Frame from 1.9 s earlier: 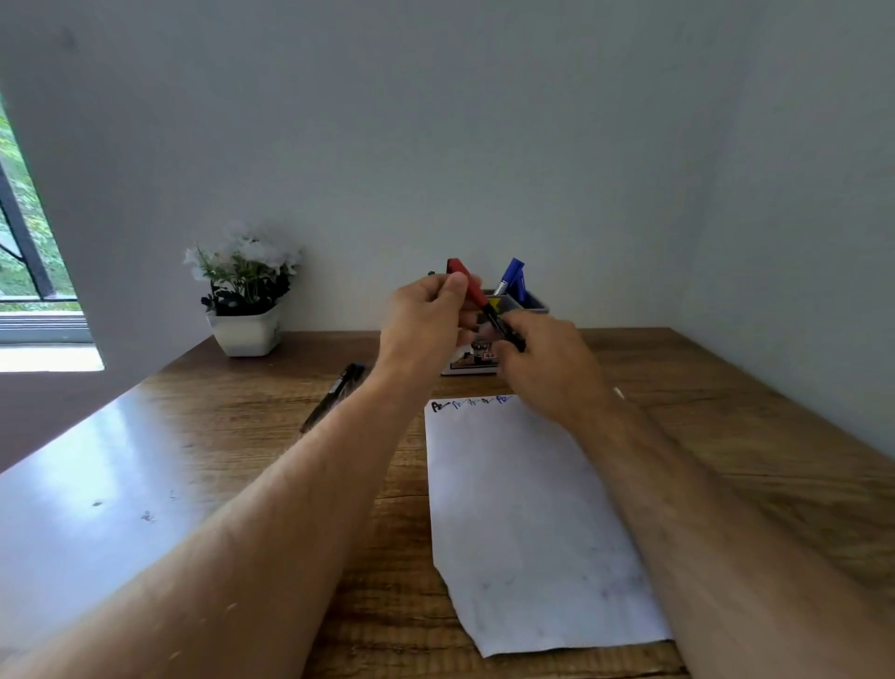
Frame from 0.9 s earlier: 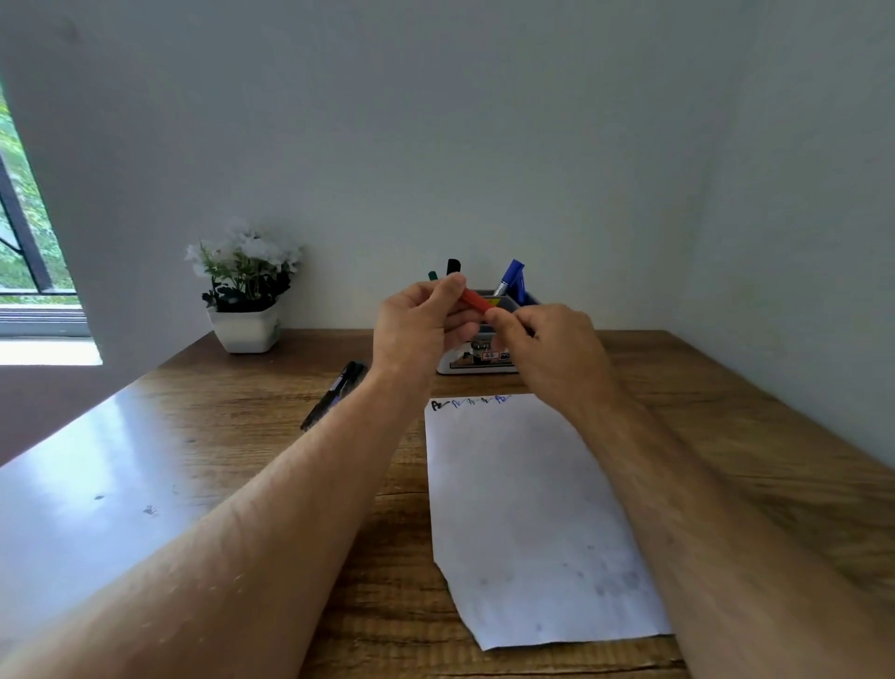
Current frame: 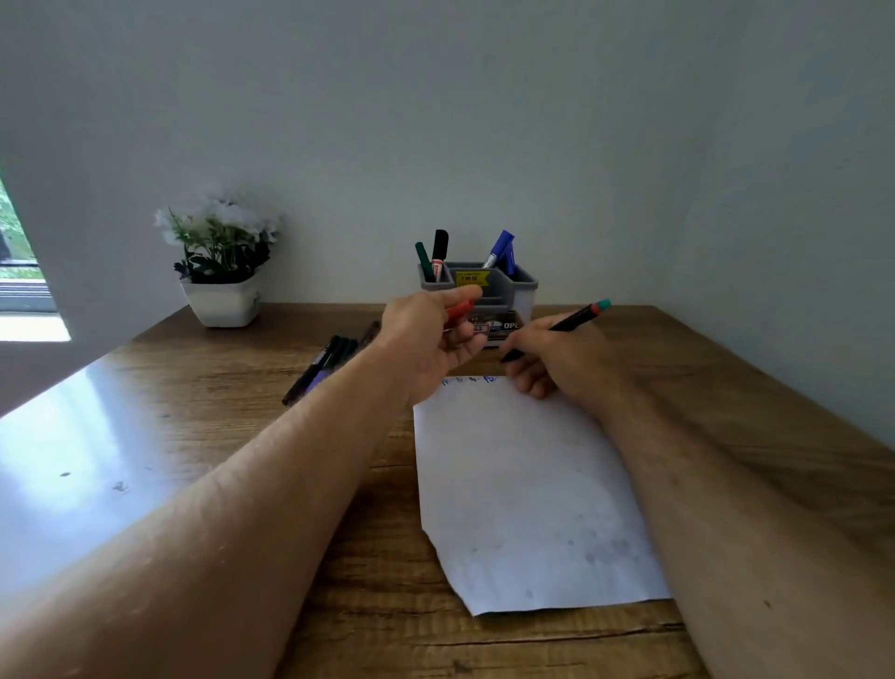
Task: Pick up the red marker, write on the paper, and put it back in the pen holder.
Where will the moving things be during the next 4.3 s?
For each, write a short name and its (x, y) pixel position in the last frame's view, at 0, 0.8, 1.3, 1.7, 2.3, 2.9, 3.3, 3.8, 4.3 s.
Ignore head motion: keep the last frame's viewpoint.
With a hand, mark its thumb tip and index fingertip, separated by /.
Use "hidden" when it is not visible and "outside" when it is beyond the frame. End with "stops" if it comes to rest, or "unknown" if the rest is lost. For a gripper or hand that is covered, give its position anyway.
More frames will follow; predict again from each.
red marker with black barrel: (558, 329) (554, 326) (554, 328) (561, 322) (568, 300) (548, 292) (517, 286) (494, 293) (448, 289)
red marker cap: (459, 308) (465, 330) (466, 331) (465, 332) (462, 335) (469, 311) (448, 288) (438, 287) (415, 246)
left hand: (451, 315)/(479, 298) (446, 332)/(477, 321) (445, 334)/(478, 326) (444, 334)/(476, 325) (439, 334)/(455, 322) (450, 315)/(464, 304) (428, 276)/(436, 278) (425, 288)/(418, 273) (453, 266)/(410, 235)
right hand: (507, 339)/(501, 351) (504, 349)/(517, 359) (504, 348)/(516, 360) (513, 345)/(528, 354) (504, 301)/(511, 309) (489, 299)/(477, 298) (488, 290)/(494, 280) (477, 290)/(479, 290) (461, 315)/(456, 290)

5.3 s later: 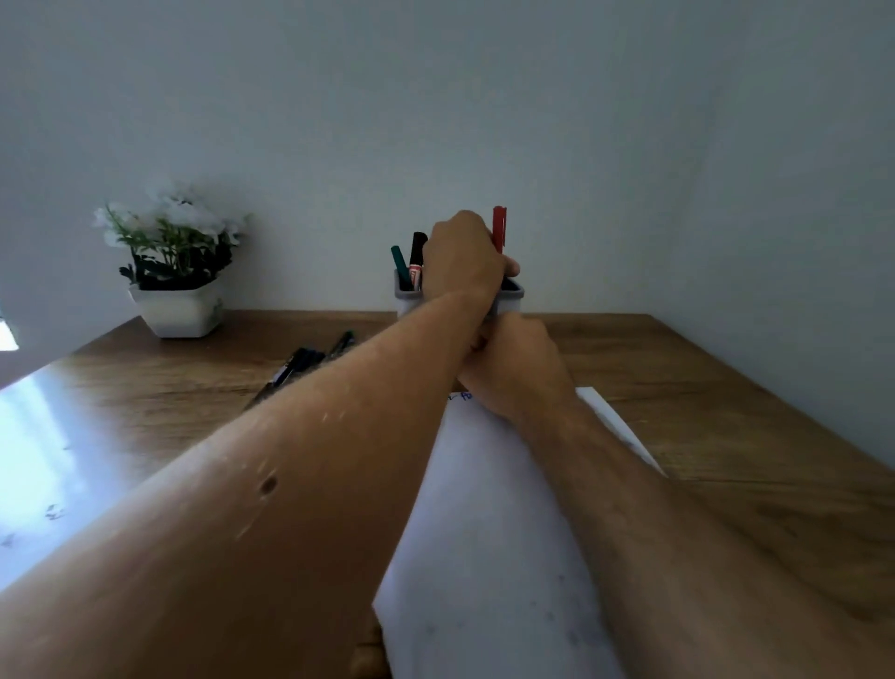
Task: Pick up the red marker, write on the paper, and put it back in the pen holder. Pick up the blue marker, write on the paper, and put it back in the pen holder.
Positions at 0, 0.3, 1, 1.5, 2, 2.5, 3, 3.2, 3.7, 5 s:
red marker with black barrel: (499, 256) (498, 256) (491, 277) stops
red marker cap: (499, 227) (497, 247) (491, 264) stops
blue marker with black barrel: hidden hidden hidden hidden hidden (365, 336) (463, 282) (464, 299) (449, 302) (501, 293)
blue marker cap: hidden hidden hidden hidden hidden (362, 382) (381, 340) (388, 322) (408, 276) (418, 244)
left hand: (521, 263)/(491, 253) (495, 252)/(480, 252) (407, 302)/(414, 303) (345, 342)/(348, 341) (361, 343)/(361, 346) (378, 316)/(366, 326) (442, 286)/(473, 282) (436, 291)/(473, 278) (382, 255)/(388, 239) (397, 235)/(399, 237)
right hand: (469, 341)/(476, 355) (475, 348)/(479, 358) (469, 355)/(465, 365) (461, 355)/(459, 362) (463, 355)/(461, 362) (463, 345)/(457, 346) (473, 294)/(470, 246) (481, 303)/(465, 267) (482, 299)/(464, 299) (478, 274)/(491, 327)

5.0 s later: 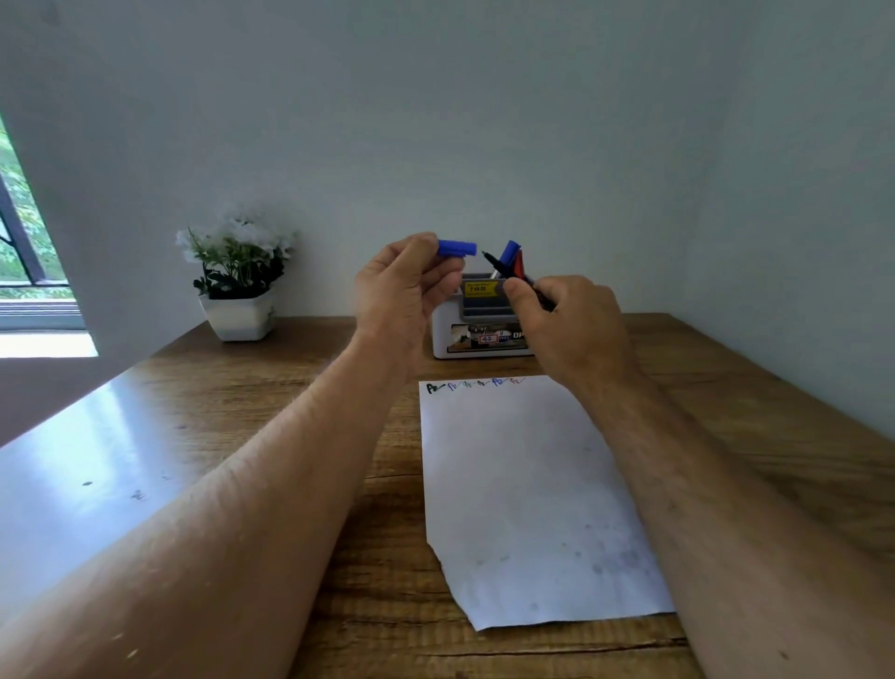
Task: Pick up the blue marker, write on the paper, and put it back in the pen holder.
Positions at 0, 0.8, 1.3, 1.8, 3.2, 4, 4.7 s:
blue marker with black barrel: (529, 287) (561, 311) (578, 329) (581, 331) (577, 328) (595, 296) (552, 291)
blue marker cap: (456, 248) (479, 300) (478, 321) (480, 323) (482, 325) (490, 328) (481, 294)
left hand: (436, 241)/(437, 244) (473, 319)/(495, 301) (466, 339)/(491, 322) (466, 338)/(492, 324) (469, 341)/(493, 326) (476, 341)/(505, 324) (468, 295)/(468, 288)
right hand: (507, 273)/(519, 319) (575, 289)/(553, 269) (532, 353)/(530, 363) (527, 361)/(546, 370) (530, 362)/(549, 366) (520, 297)/(537, 309) (560, 271)/(505, 287)

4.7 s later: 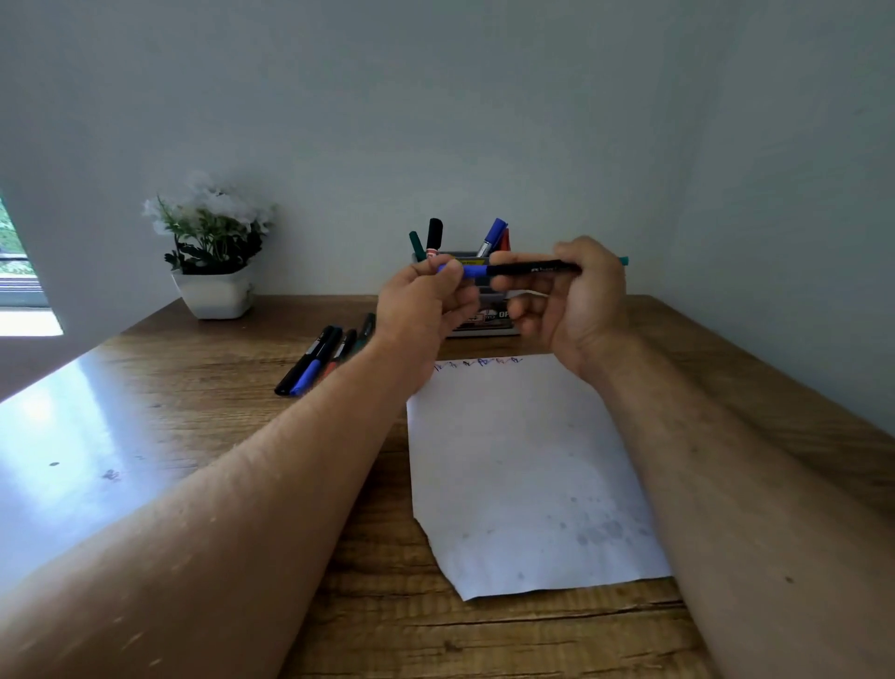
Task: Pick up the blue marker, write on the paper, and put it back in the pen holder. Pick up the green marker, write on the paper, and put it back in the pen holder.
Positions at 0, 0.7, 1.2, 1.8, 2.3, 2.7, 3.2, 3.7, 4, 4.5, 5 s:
blue marker with black barrel: (540, 267) (491, 288) (477, 295) (436, 189) (429, 241) (425, 255) stops
blue marker cap: (468, 270) (440, 280) (445, 277) (439, 159) (429, 215) (424, 239) stops
green marker with black barrel: (365, 335) hidden hidden hidden hidden hidden hidden hidden hidden (392, 319) (383, 301)
green marker cap: (359, 347) hidden hidden hidden hidden hidden hidden hidden hidden (379, 355) hidden
left hand: (454, 272)/(455, 264) (426, 267)/(427, 263) (449, 277)/(441, 258) (440, 184)/(441, 155) (445, 234)/(423, 226) (430, 237)/(408, 224) (384, 332)/(381, 335) (389, 317)/(385, 319) (405, 327)/(391, 325) (397, 311)/(380, 321) (393, 291)/(384, 305)
right hand: (548, 247)/(493, 263) (479, 292)/(488, 287) (490, 283)/(482, 312) (492, 279)/(483, 328) (476, 282)/(485, 335) stops

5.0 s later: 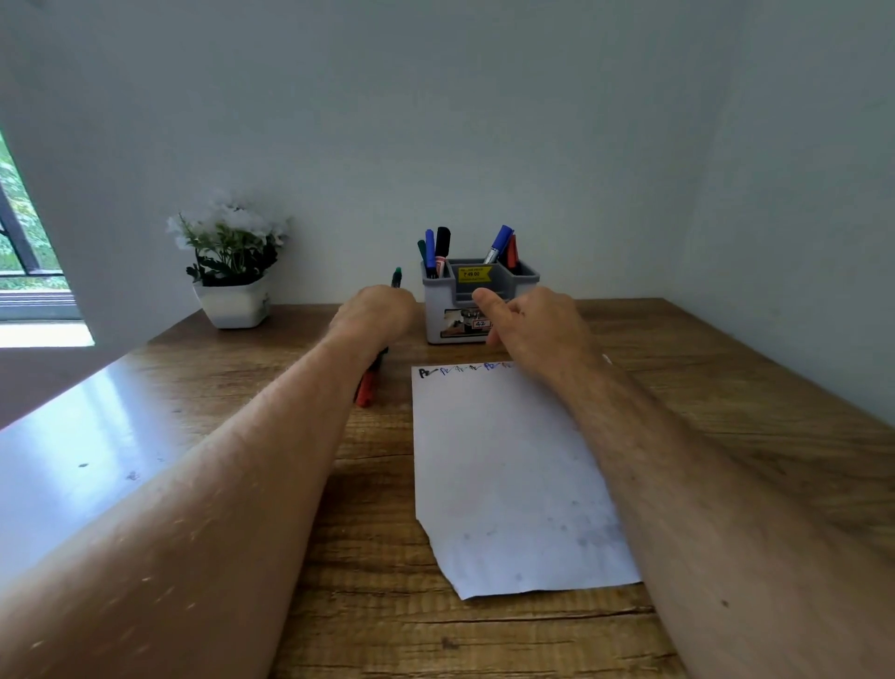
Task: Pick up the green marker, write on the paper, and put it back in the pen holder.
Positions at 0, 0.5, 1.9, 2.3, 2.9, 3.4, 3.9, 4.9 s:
green marker with black barrel: (390, 308) (433, 241) (513, 266) (519, 246) (593, 298) (588, 312) (580, 313) (580, 308)
green marker cap: hidden hidden (453, 241) (427, 232) (473, 296) (485, 305) stops
left hand: (400, 298)/(393, 312) (428, 254)/(421, 257) (434, 228)/(434, 235) (428, 246)/(434, 204) (483, 307)/(499, 291) (492, 316)/(510, 303) stops
right hand: (478, 286)/(497, 338) (493, 282)/(511, 228) (492, 249)/(514, 294) (529, 244)/(513, 241) (558, 286)/(542, 312) (533, 338)/(545, 347) (532, 344)/(553, 351) (536, 338)/(552, 346)

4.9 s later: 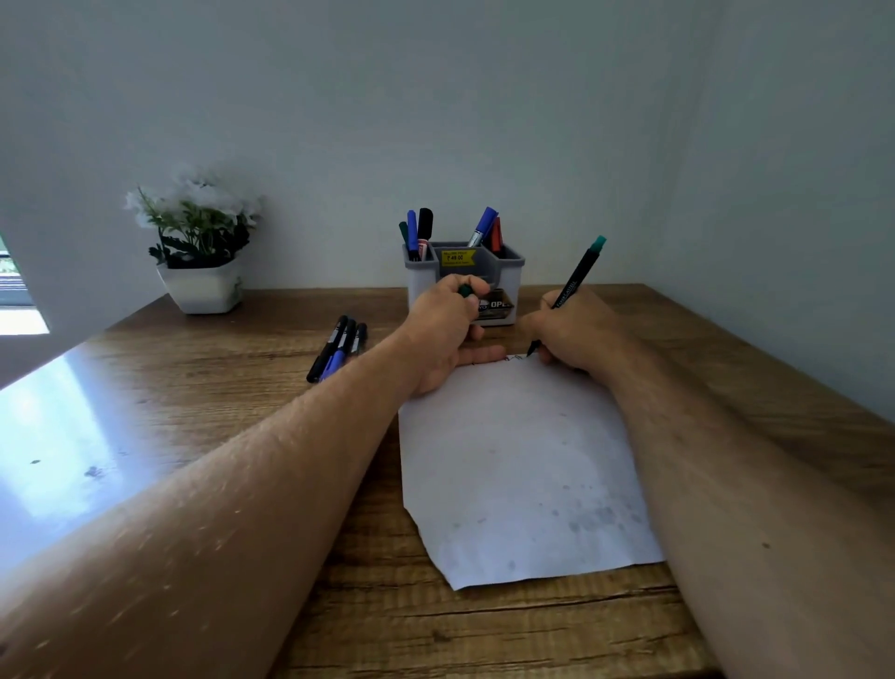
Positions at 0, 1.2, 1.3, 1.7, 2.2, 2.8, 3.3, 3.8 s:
green marker with black barrel: (566, 293) (553, 268) (552, 267) (547, 263) (525, 257) (474, 273) (474, 269) (481, 262)
green marker cap: (466, 290) (471, 289) (471, 288) (485, 291) (471, 260) (433, 257) (437, 252) (445, 243)
left hand: (472, 302)/(490, 291) (463, 296)/(485, 283) (464, 296)/(484, 283) (468, 298)/(489, 284) (455, 243)/(451, 254) (414, 240)/(408, 234) (416, 239)/(414, 233) (422, 231)/(418, 221)
right hand: (522, 324)/(538, 331) (496, 275)/(494, 278) (495, 275)/(495, 278) (493, 275)/(513, 266) (533, 242)/(530, 251) (482, 283)/(485, 267) (484, 272)/(491, 267) (495, 258)/(497, 264)

